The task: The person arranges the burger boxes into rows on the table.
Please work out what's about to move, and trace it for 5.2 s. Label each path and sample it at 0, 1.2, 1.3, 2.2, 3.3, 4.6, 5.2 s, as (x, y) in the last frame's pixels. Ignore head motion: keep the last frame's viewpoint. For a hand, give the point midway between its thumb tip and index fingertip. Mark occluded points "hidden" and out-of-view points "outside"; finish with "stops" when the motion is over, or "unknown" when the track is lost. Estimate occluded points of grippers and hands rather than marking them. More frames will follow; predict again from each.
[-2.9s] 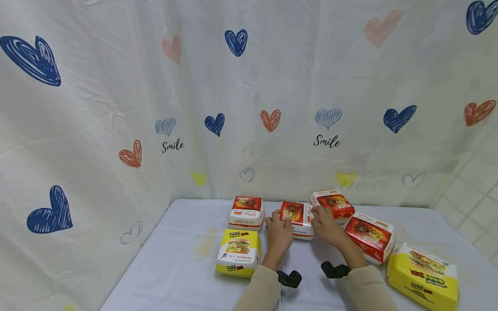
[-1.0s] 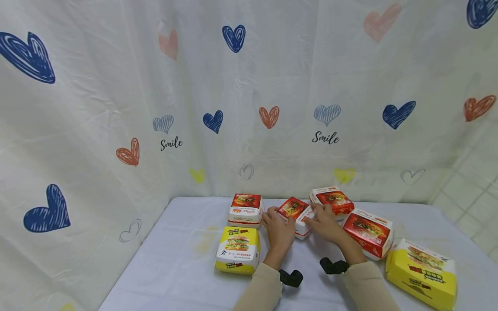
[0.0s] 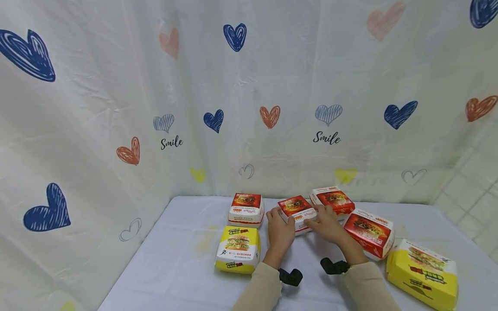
left hand: (293, 212) (291, 211) (291, 211) (290, 211) (288, 209) (346, 235) (354, 239)
right hand: (317, 215) (316, 217) (316, 217) (314, 218) (315, 218) (386, 205) (385, 219)

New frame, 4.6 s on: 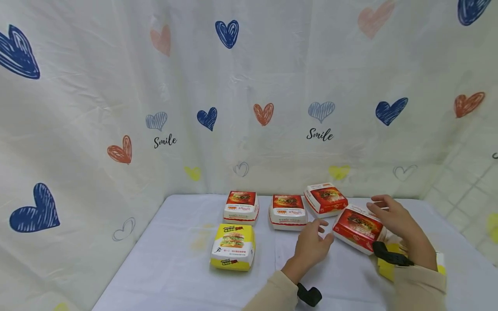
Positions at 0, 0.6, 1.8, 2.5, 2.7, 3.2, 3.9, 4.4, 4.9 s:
red and white burger box: (360, 229) (356, 235) (344, 247) (325, 254) (319, 254) (316, 253) stops
left hand: (339, 230) (347, 235) (336, 239) (317, 241) (311, 240) (306, 239) (303, 238) (302, 238) (309, 243)
right hand: (378, 201) (377, 215) (355, 226) (340, 238) (335, 239) (333, 241) (330, 241) (328, 237) (326, 236)

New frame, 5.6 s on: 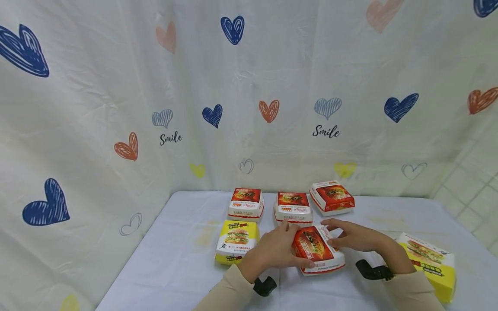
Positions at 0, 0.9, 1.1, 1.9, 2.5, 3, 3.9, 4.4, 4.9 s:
red and white burger box: (317, 250) (315, 249) (314, 249) (311, 248) (308, 248) (308, 248) (307, 248) (304, 248) (301, 248)
left hand: (315, 247) (312, 246) (312, 247) (305, 245) (300, 241) (296, 236) (301, 239) (299, 238) (296, 237)
right hand: (331, 235) (332, 238) (331, 239) (332, 242) (334, 246) (335, 250) (326, 241) (323, 241) (321, 242)

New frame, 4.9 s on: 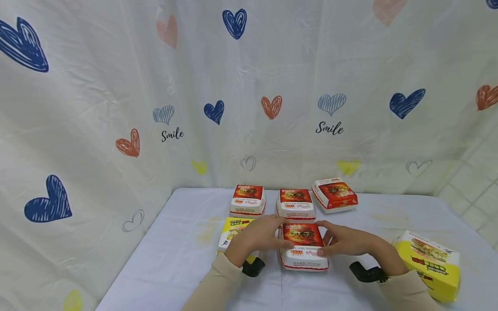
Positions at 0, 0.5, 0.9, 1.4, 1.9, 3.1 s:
left hand: (298, 234) (297, 235) (297, 235) (296, 234) (296, 234) (323, 179)
right hand: (323, 239) (322, 240) (322, 240) (322, 241) (323, 240) (358, 197)

